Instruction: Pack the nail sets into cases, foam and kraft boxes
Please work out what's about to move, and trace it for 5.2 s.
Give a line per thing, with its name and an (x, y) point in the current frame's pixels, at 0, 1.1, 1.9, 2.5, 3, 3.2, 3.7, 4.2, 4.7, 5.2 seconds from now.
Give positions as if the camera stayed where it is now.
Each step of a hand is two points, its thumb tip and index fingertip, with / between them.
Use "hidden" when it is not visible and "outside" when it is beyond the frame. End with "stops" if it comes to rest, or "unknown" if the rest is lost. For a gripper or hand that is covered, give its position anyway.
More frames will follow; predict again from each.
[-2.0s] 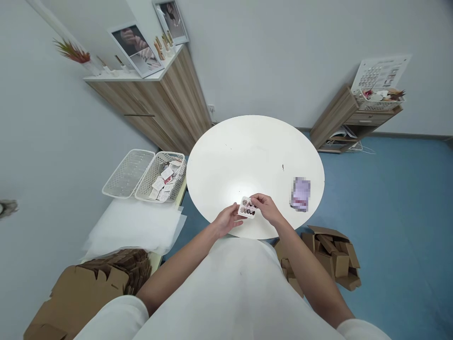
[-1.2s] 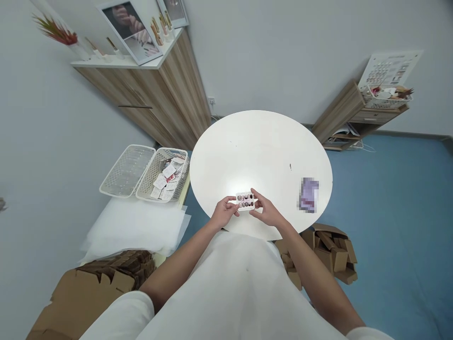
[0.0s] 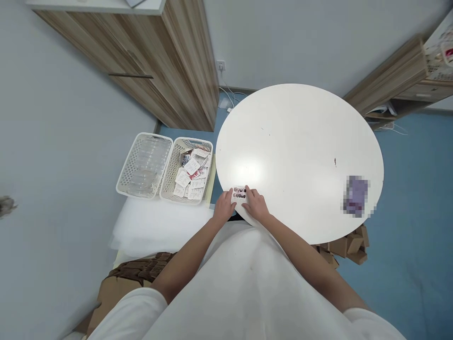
white card of press-on nails: (240, 194) (235, 180) stops
clear hinged plastic case: hidden hidden hidden hidden hidden hidden hidden hidden (161, 179) (135, 181)
left hand: (235, 203)/(233, 190) (233, 197)/(231, 184) (234, 206)/(231, 194) (250, 235)/(249, 223) (225, 269)/(223, 254) (206, 279)/(204, 263) (170, 266)/(170, 251) (142, 195)/(147, 190) (157, 180)/(155, 170) (138, 183)/(120, 176)
right hand: (244, 204)/(245, 188) (236, 203)/(235, 189) (250, 212)/(250, 196) (278, 238)/(266, 227) unknown

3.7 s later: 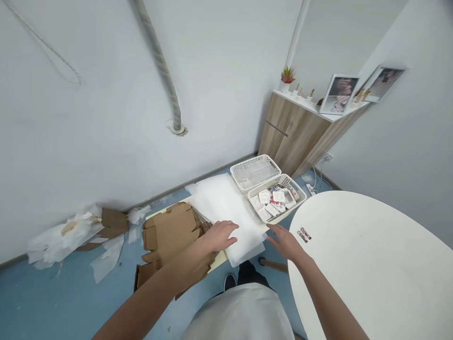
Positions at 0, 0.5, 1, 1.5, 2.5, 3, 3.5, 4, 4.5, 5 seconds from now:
clear hinged plastic case: hidden hidden (254, 186) (253, 175) (334, 315) outside outside outside outside outside
left hand: (238, 240)/(240, 230) (251, 185)/(250, 185) (252, 184)/(254, 178) (255, 178)/(250, 167) (330, 301)/(322, 285) outside/(395, 338) outside outside outside outside
right hand: (270, 238)/(266, 225) (258, 188)/(258, 185) (253, 188)/(253, 188) (256, 182)/(255, 178) outside/(362, 329) outside outside outside outside outside

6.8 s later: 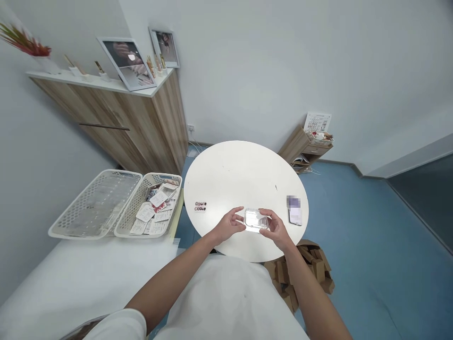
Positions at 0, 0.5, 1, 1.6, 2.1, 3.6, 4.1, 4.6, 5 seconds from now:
white card of press-on nails: (200, 206) (200, 206) (200, 206) (200, 206) (200, 206) (200, 206) (202, 207) (207, 211) (236, 220)
clear hinged plastic case: (256, 220) (258, 223) (250, 218) (247, 225) (250, 213) stops
left hand: (247, 229)/(245, 211) (248, 238)/(248, 225) (245, 235)/(242, 223) (241, 239)/(239, 229) (249, 227)/(243, 219) (198, 217)/(197, 211) (197, 215)/(199, 202) (203, 218)/(205, 205) (230, 228)/(233, 212)
right hand: (261, 231)/(260, 213) (267, 216)/(260, 218) (265, 223)/(261, 220) (251, 238)/(252, 232) (252, 225)/(254, 218) (228, 212)/(226, 203) (209, 216)/(207, 203) (212, 223)/(213, 205) (240, 230)/(241, 213)

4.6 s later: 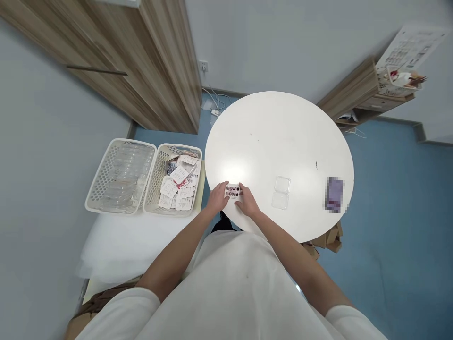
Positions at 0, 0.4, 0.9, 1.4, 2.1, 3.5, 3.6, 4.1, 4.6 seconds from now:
white card of press-on nails: (233, 191) (266, 205) (279, 203) (278, 200) (281, 202) (312, 230) (313, 230) (308, 225) (315, 230)
clear hinged plastic case: (282, 193) (282, 193) (282, 193) (281, 193) (283, 195) (314, 229) (315, 231) (310, 225) (316, 231)
left hand: (228, 197)/(229, 183) (258, 212)/(262, 194) (271, 212)/(274, 196) (271, 208)/(274, 192) (275, 207)/(271, 200) (299, 229)/(290, 219) (299, 229)/(291, 219) (297, 227)/(290, 219) (308, 240)/(299, 229)
right hand: (238, 202)/(239, 183) (268, 214)/(272, 196) (280, 214)/(283, 199) (280, 209)/(281, 195) (284, 212)/(286, 196) (322, 225)/(315, 218) (323, 226)/(315, 219) (315, 235)/(306, 220) (318, 239)/(312, 227)

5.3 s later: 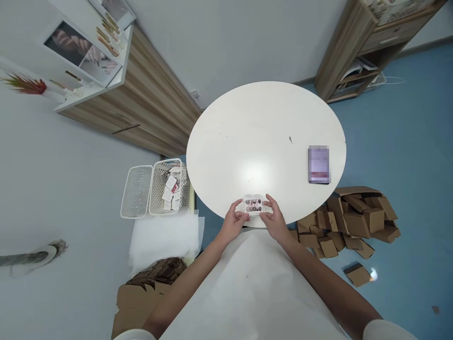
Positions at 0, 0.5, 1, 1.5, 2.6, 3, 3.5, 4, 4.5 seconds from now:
white card of press-on nails: (253, 205) (223, 197) (200, 182) (200, 176) stops
clear hinged plastic case: (253, 205) (223, 197) (200, 182) (200, 176) stops
left hand: (248, 214)/(243, 202) (218, 205)/(215, 196) (195, 188)/(193, 182) (196, 184)/(194, 177) (219, 222)/(214, 210) (198, 246)/(196, 234) (176, 286)/(174, 272) (171, 280)/(170, 268) (172, 241)/(175, 237)
right hand: (261, 213)/(267, 196) (225, 205)/(230, 189) (203, 189)/(209, 176) (202, 184)/(210, 171) (233, 220)/(234, 211) (209, 242)/(212, 233) (183, 280)/(188, 267) (171, 278)/(177, 267) (176, 239)/(179, 225)

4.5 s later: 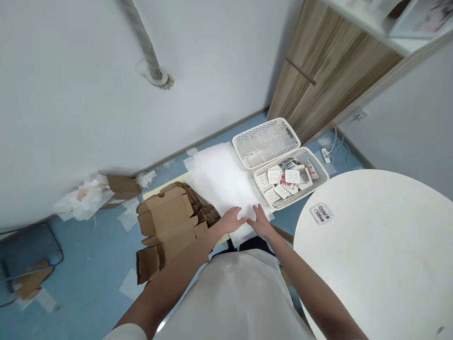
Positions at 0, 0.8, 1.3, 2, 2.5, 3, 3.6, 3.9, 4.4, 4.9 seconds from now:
white foam sheet: (228, 187) (226, 184) (226, 188) (268, 242) (323, 294) (350, 294) (351, 289) (353, 284) (350, 281) (350, 281)
left hand: (246, 218)/(243, 211) (232, 200)/(234, 206) (234, 206)/(229, 203) (246, 230)/(237, 214) (299, 267)/(297, 241) (328, 281)/(324, 261) (334, 272)/(332, 251) (329, 296)/(338, 277) (327, 287)/(339, 271) (328, 289)/(341, 272)
right hand: (247, 218)/(252, 206) (241, 210)/(241, 197) (246, 206)/(245, 192) (291, 268)/(278, 250) outside/(352, 333) outside/(379, 333) (355, 327)/(376, 320) (330, 313)/(347, 303) (333, 304)/(351, 296) (337, 308)/(359, 302)

